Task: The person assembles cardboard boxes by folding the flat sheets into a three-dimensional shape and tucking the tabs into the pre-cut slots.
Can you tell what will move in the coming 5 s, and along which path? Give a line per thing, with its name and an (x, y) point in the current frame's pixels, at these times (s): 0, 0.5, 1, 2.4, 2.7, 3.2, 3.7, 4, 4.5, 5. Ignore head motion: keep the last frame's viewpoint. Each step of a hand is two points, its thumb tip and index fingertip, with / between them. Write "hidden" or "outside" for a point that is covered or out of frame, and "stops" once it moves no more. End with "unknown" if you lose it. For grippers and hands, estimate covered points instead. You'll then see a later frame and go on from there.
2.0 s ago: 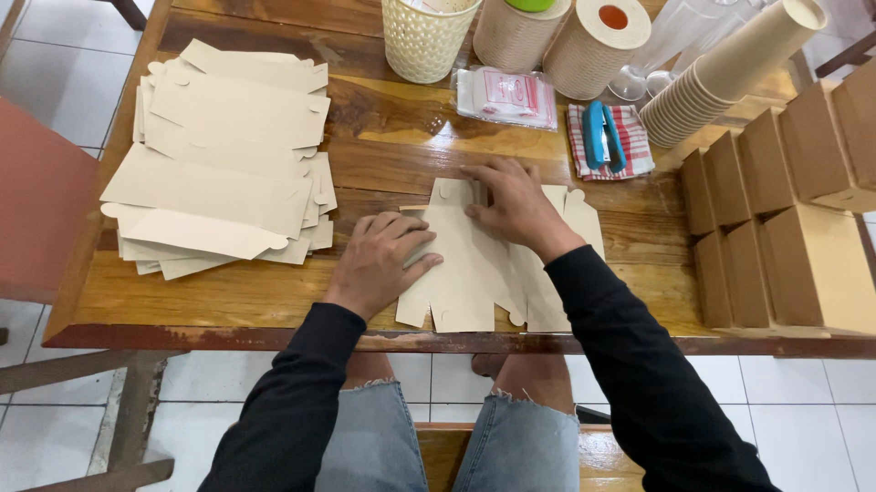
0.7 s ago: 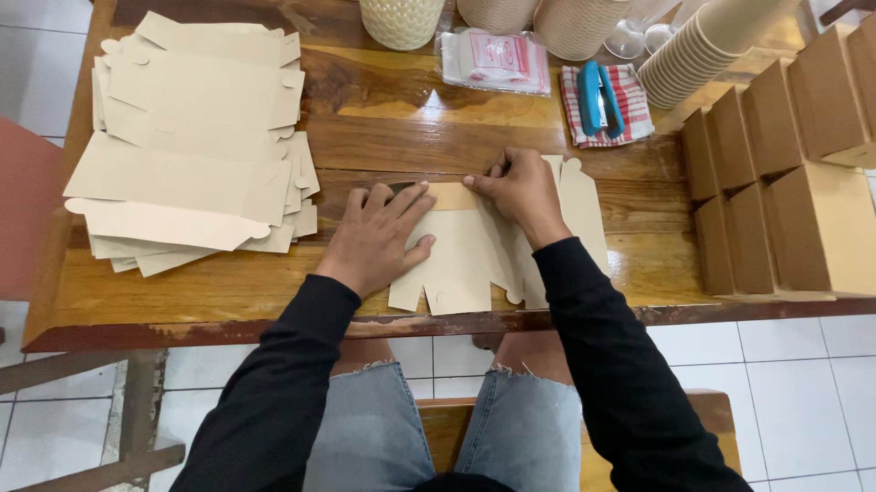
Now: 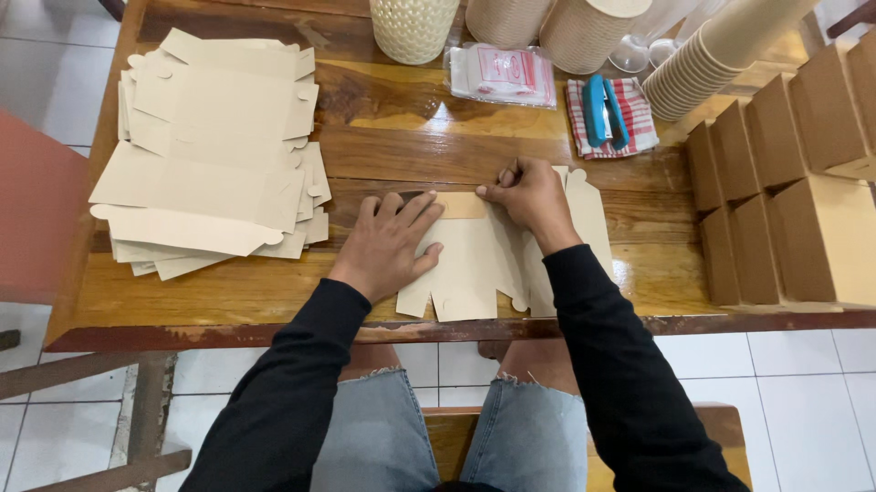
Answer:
flat beige cardboard box blank: (501, 243) (502, 244) (500, 246) (502, 248) (501, 247) (499, 249) (498, 248) (501, 250) (468, 244) (470, 244)
left hand: (438, 249)/(440, 209) (437, 249)/(426, 227) (441, 250)/(438, 223) (485, 244)/(491, 201) (485, 243)/(489, 198) (484, 245)/(489, 197) (485, 247)/(485, 199) (483, 247)/(494, 223) (465, 245)/(477, 220) (483, 248)/(498, 183)
right hand: (481, 194)/(502, 189) (507, 198)/(509, 182) (515, 207)/(505, 166) (508, 199)/(519, 191) (508, 199)/(524, 196) (507, 201)/(527, 192) (514, 194)/(531, 189) (537, 208)/(534, 182) (526, 223)/(523, 159) (530, 231)/(526, 214)

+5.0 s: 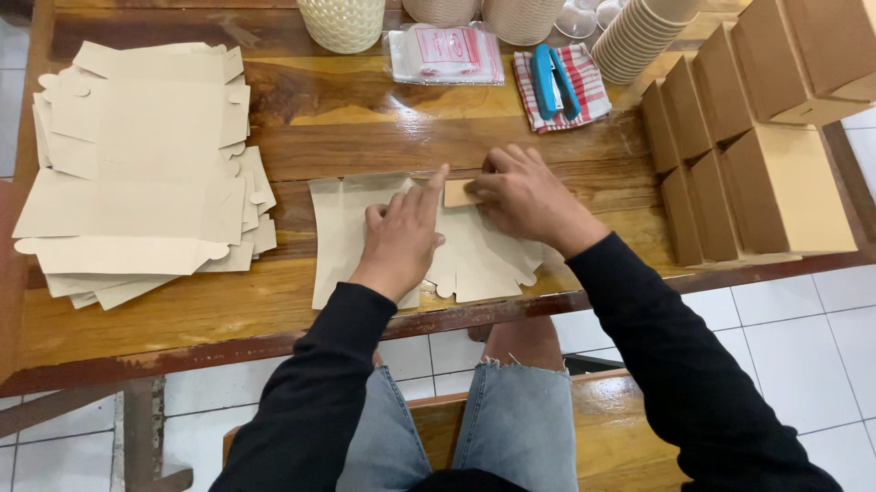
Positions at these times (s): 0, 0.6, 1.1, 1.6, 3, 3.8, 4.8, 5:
flat beige cardboard box blank: (424, 234) (422, 236) (420, 235) (419, 237) (420, 240) (404, 235) stops
left hand: (437, 236)/(443, 168) (442, 246)/(457, 202) (444, 244)/(456, 202) (446, 240)/(457, 208) (481, 260)/(447, 230) (466, 257)/(470, 196) (489, 236)/(474, 183) (484, 237)/(475, 183)
right hand: (486, 213)/(479, 196) (475, 178)/(486, 184) (475, 178)/(492, 184) (472, 175)/(493, 184) (518, 197)/(525, 165) (506, 198)/(490, 181) (498, 168)/(506, 166) (490, 166)/(505, 164)

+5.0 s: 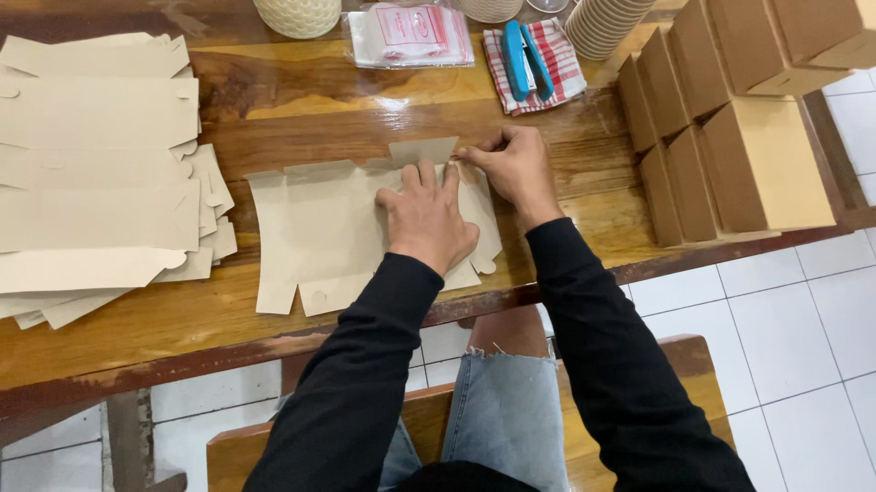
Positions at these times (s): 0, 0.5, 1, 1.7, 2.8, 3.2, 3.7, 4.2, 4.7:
flat beige cardboard box blank: (375, 227) (375, 225) (376, 226) (378, 222) (441, 221) (432, 209) (439, 209) stops
left hand: (459, 229)/(449, 171) (462, 226)/(449, 172) (453, 234)/(451, 169) (445, 245)/(438, 208) (444, 365)/(431, 325) (315, 214)/(306, 186) (335, 208)/(318, 150) (329, 225)/(346, 205) (322, 220)/(324, 203)
right hand: (463, 153)/(479, 150) (468, 153)/(484, 150) (476, 153)/(490, 151) (473, 159)/(494, 132) (402, 210)/(443, 163) (455, 243)/(391, 220) (423, 231)/(395, 208) (375, 205)/(348, 195) (342, 188)/(367, 178)

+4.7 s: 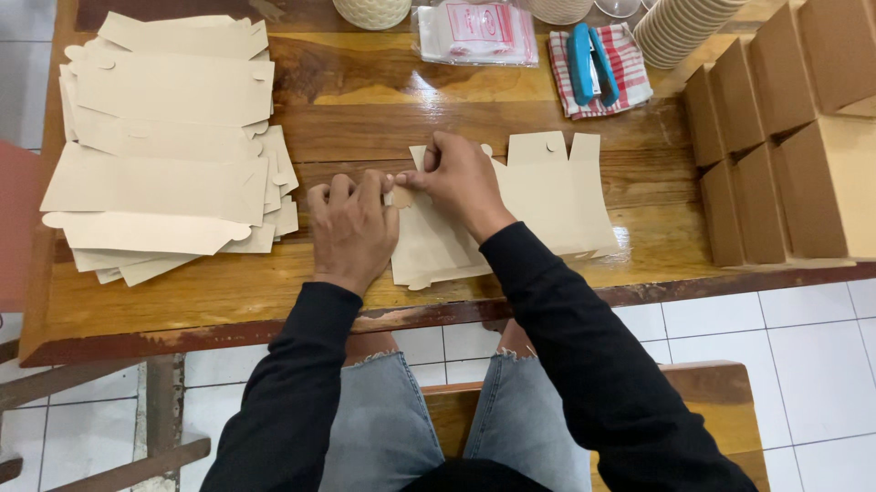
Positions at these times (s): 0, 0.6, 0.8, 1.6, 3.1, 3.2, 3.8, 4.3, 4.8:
flat beige cardboard box blank: (498, 213) (498, 212) (498, 211) (482, 207) (482, 208) (482, 207) (482, 207) (479, 209) (472, 212)
left hand: (381, 210)/(385, 193) (386, 213)/(394, 184) (387, 213)/(392, 184) (424, 229)/(416, 225) (423, 232)/(427, 202) (421, 231)/(425, 203) (422, 230)/(422, 203) (420, 235)/(406, 219) (425, 231)/(417, 225)
right hand: (403, 180)/(427, 172) (407, 180)/(431, 166) (418, 182)/(436, 165) (469, 207)/(466, 179) (428, 179)/(452, 174) (436, 180)/(459, 173) (456, 175)/(473, 166) (490, 180)/(489, 155) (471, 193)/(482, 170)

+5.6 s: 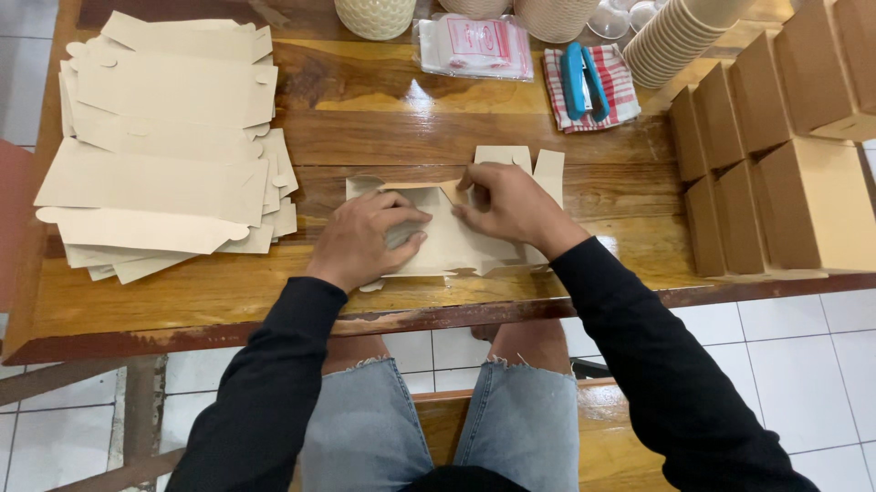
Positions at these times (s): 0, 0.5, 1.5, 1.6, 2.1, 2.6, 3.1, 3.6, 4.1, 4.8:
flat beige cardboard box blank: (458, 223) (459, 223) (458, 223) (459, 224) (461, 223) (458, 224) (435, 224) stops
left hand: (420, 235)/(424, 223) (430, 238)/(441, 191) (428, 238)/(440, 193) (428, 239)/(440, 194) (427, 243)/(435, 206) (440, 241)/(440, 213) (420, 242)/(445, 229) (446, 248)/(459, 180) (457, 247)/(461, 207) (460, 220)/(458, 212)
right hand: (459, 213)/(462, 192) (454, 182)/(469, 186) (471, 179)/(478, 179) (473, 181)/(480, 180) (478, 165)/(484, 170) (489, 209)/(492, 196) (491, 208)/(488, 156) (496, 207)/(485, 182) (490, 188)/(493, 178) (499, 176)/(517, 171)

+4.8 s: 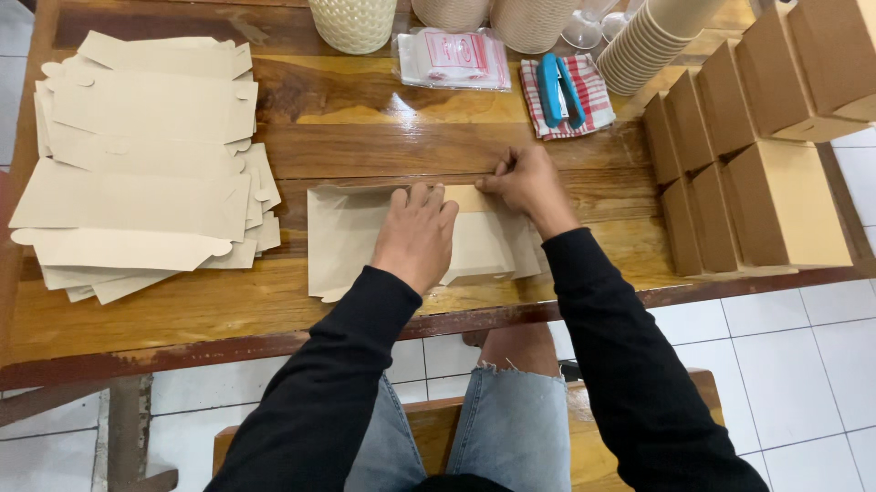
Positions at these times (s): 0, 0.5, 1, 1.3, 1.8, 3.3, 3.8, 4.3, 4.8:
left hand: (443, 229)/(440, 221) (446, 236)/(444, 223) (451, 243)/(444, 222) (452, 245)/(444, 216) (432, 247)/(439, 229) (488, 207)/(482, 192) (484, 210)/(483, 191) (451, 238)/(462, 226) (460, 249)/(456, 224)
right hand: (481, 184)/(498, 179) (486, 184)/(501, 178) (488, 186)/(501, 179) (511, 200)/(514, 171) (497, 213)/(502, 156) (508, 185)/(517, 180) (504, 183)/(519, 180) (516, 188)/(521, 176) (503, 242)/(519, 215)

